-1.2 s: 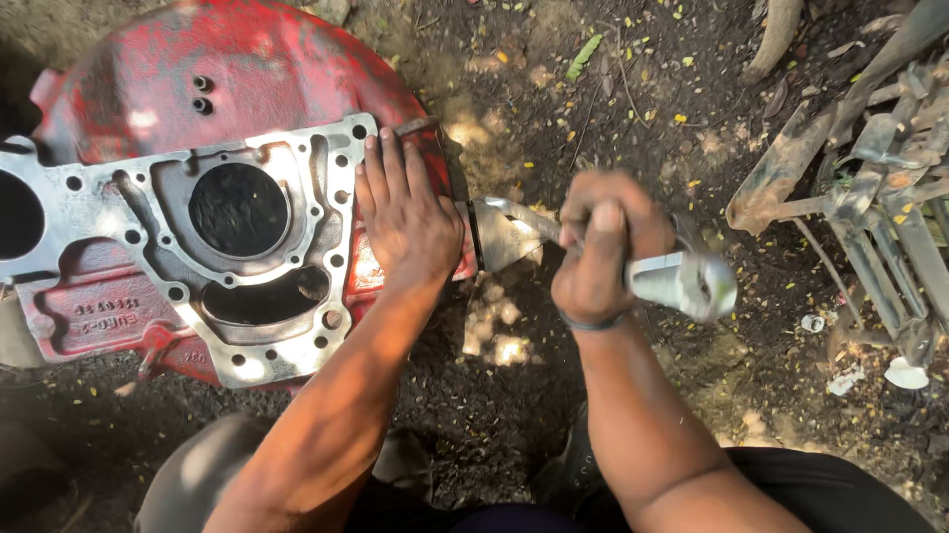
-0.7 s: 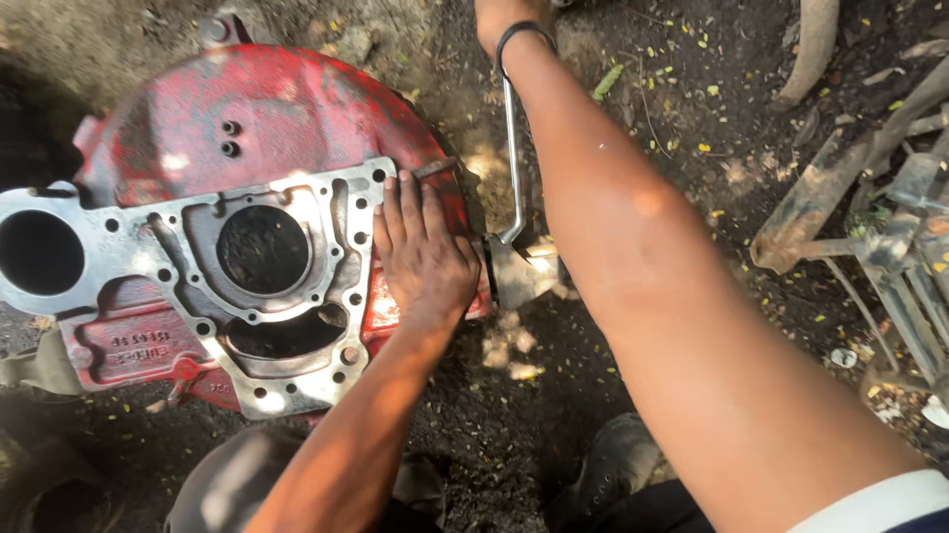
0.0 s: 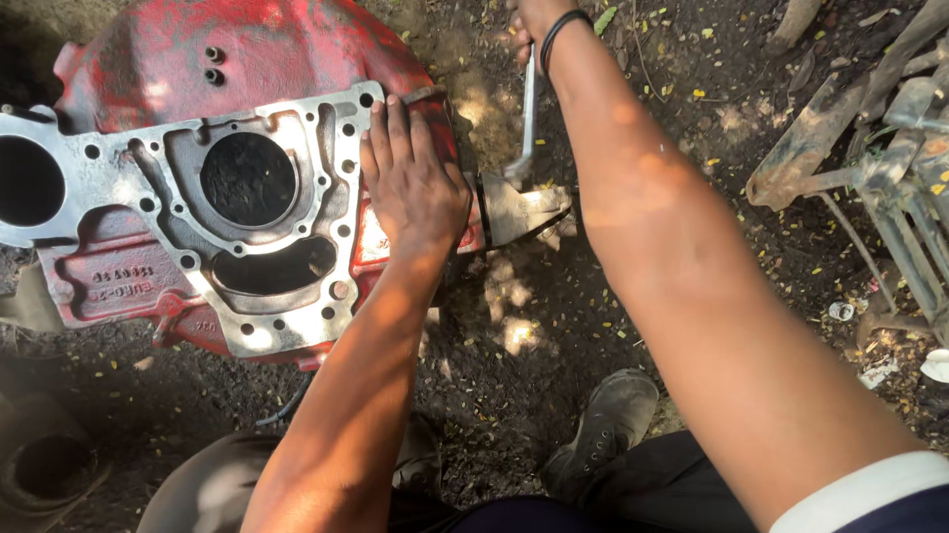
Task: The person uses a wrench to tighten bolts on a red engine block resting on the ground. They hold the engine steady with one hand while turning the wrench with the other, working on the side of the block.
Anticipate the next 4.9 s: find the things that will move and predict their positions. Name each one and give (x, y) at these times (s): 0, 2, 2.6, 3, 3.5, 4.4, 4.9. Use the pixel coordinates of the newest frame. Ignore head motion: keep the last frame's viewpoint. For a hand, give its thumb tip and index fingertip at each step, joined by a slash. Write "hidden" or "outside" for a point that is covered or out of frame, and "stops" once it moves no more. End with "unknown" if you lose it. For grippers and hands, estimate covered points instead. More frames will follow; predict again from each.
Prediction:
silver offset ring wrench: (531, 62) (506, 48) (524, 51) (558, 82) (578, 185) (531, 83) (517, 53)
right hand: outside/(516, 13) outside outside/(517, 5) (571, 0)/(561, 49) (575, 159)/(553, 179) unknown

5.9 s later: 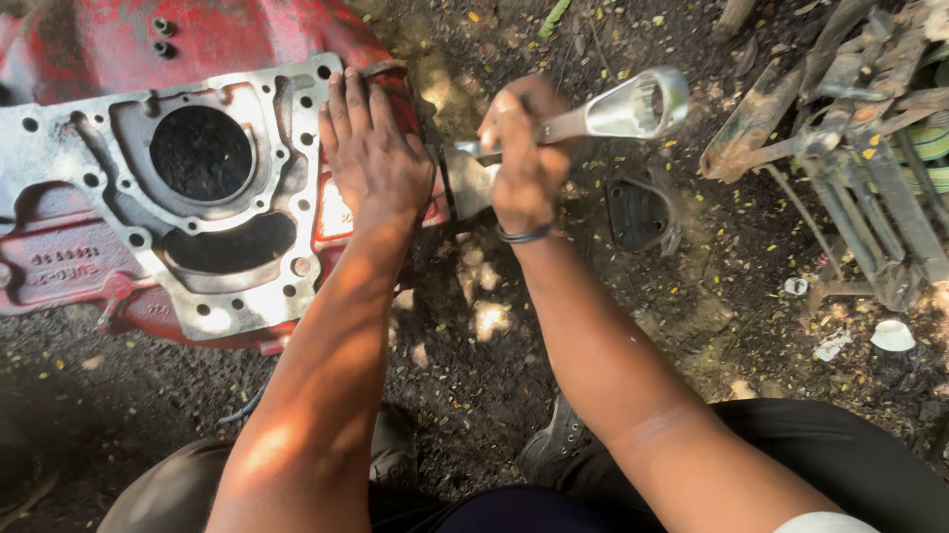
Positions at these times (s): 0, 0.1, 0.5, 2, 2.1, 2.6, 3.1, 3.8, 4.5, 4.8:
silver offset ring wrench: (541, 133) (537, 133) (527, 125) outside (507, 7) (546, 96) (522, 58) (515, 62) (531, 68) (522, 63)
left hand: (408, 139)/(370, 83) (410, 138)/(369, 82) (410, 136)/(373, 80) (408, 132)/(367, 73) (407, 133)/(366, 76) (404, 126)/(363, 76) (405, 128)/(368, 79) (403, 120)/(370, 78) (406, 124)/(370, 75) (408, 127)/(374, 76)
right hand: (521, 105)/(504, 113) (526, 97)/(519, 106) (551, 48)/(526, 82) outside outside/(488, 13) (502, 68)/(487, 106) (498, 37)/(492, 83) (482, 32)/(483, 77) (498, 35)/(490, 83) outside/(526, 11)

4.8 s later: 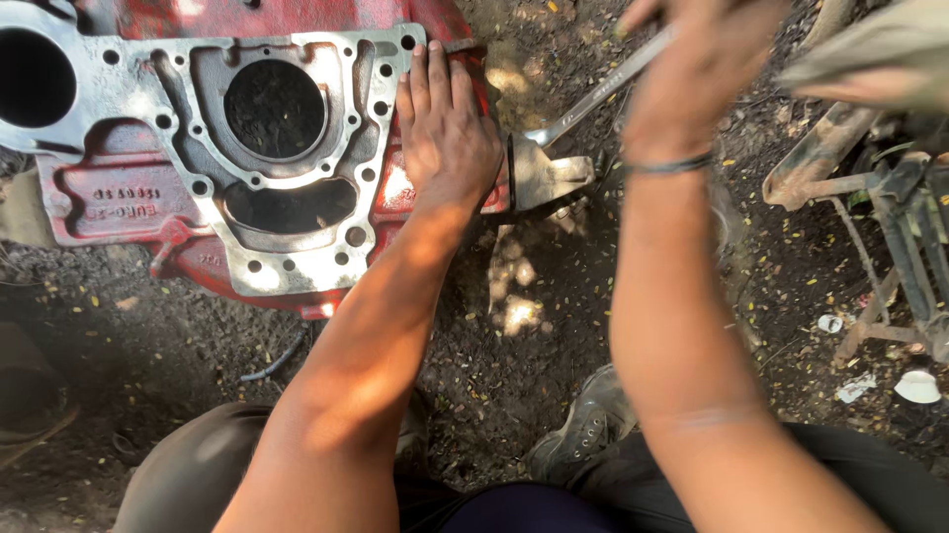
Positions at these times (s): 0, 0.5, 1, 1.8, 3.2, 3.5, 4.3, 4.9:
silver offset ring wrench: (623, 74) (671, 26) (621, 48) (580, 66) (598, 63) (608, 65) (588, 61) (577, 59)
right hand: outside/(636, 20) outside unknown

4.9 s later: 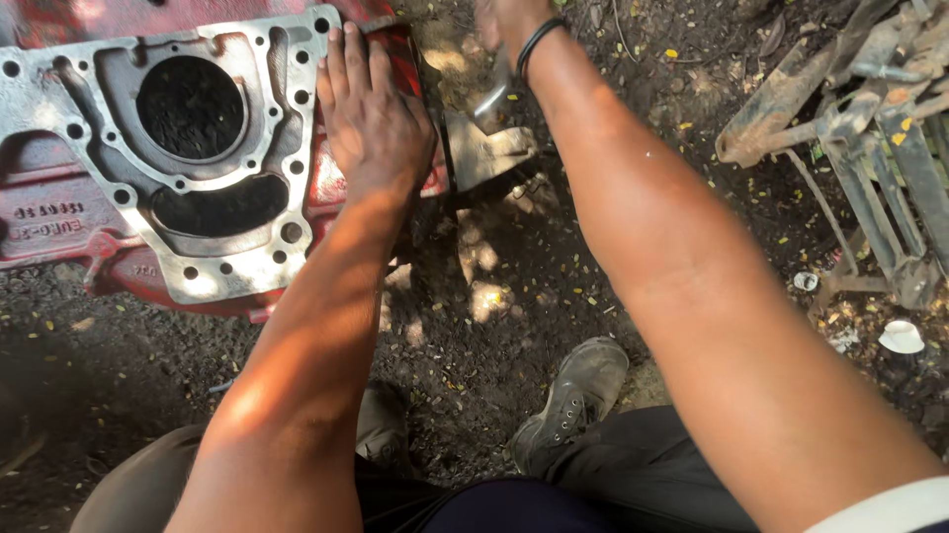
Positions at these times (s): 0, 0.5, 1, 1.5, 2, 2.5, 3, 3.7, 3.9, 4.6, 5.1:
silver offset ring wrench: (507, 37) (582, 56) (591, 216) (535, 235) (505, 255) (518, 270) (507, 254) (518, 248) (518, 259) (502, 263) (514, 270)
left hand: (399, 94)/(370, 37) (405, 95)/(373, 41) (426, 121)/(401, 76) (466, 199)/(410, 100) (479, 196)/(403, 106) (473, 198)/(411, 108) (474, 197)/(408, 107) (480, 195)/(418, 104) (481, 196)/(413, 107) (474, 195)/(411, 107) (466, 205)/(418, 106)
right hand: outside/(489, 18) (581, 38)/(580, 70) (603, 156)/(584, 152) (517, 229)/(528, 240) (495, 240)/(498, 240) (510, 246)/(508, 243) (499, 241)/(504, 225) (495, 200)/(494, 210) (485, 207)/(491, 212) (496, 239)/(502, 210) (485, 238)/(485, 247)

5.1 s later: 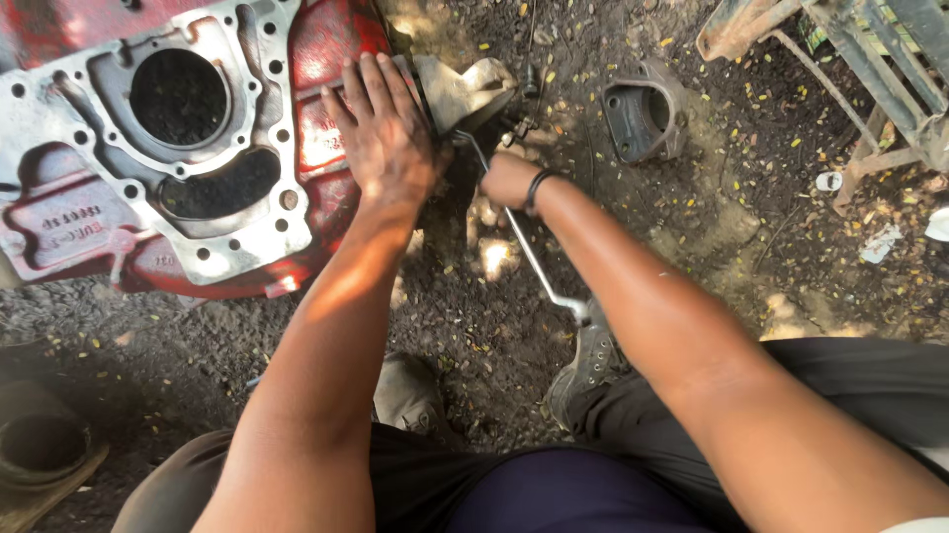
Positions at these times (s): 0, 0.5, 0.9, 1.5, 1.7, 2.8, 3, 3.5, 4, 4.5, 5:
silver offset ring wrench: (515, 222) (521, 219) (512, 217) (512, 214) (509, 200) (519, 96) (502, 102) (515, 87) (518, 138) (512, 168) (510, 209)
left hand: (448, 151)/(380, 49) (412, 110)/(381, 47) (417, 114)/(383, 46) (416, 125)/(393, 51) (418, 126)/(388, 53) (417, 122)/(390, 36) (420, 143)/(391, 40) (416, 147)/(389, 52) (412, 131)/(388, 48) (416, 126)/(390, 49) (421, 154)/(388, 54)
right hand: (480, 192)/(482, 202) (494, 175)/(494, 181) (496, 183)/(495, 170) (490, 187)/(493, 178) (492, 186)/(495, 180) (513, 66)/(525, 88) (469, 97)/(468, 106) (494, 66)/(486, 105) (479, 123)/(484, 126) (477, 138)/(481, 139) (480, 175)/(485, 140)

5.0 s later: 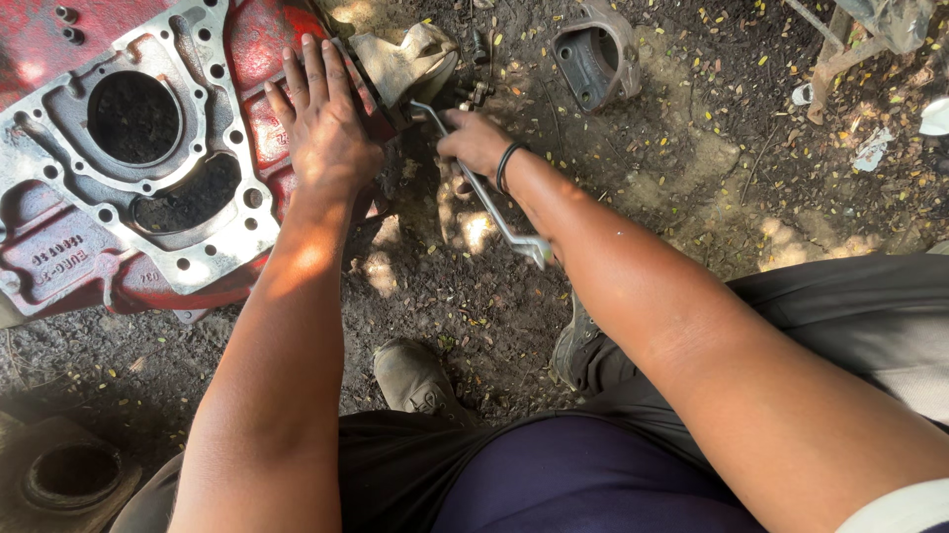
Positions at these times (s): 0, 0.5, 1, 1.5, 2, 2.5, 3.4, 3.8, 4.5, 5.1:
silver offset ring wrench: (474, 181) (475, 194) (488, 176) (492, 213) (479, 217) (479, 217) (479, 217) (479, 217) (479, 217) (477, 208)
left hand: (376, 141)/(320, 44) (417, 163)/(417, 134) (414, 166)/(399, 113) (416, 174)/(405, 115) (385, 153)/(374, 126) (369, 138)/(322, 84) (374, 146)/(323, 85) stops
right hand: (443, 153)/(445, 118) (463, 169)/(456, 160) (478, 163)/(474, 155) (479, 191)/(486, 184) (430, 104)/(441, 109) (430, 105)/(440, 108) (429, 108)/(434, 109) (427, 108)/(422, 114) (416, 104)/(422, 113) (465, 180)/(463, 171)

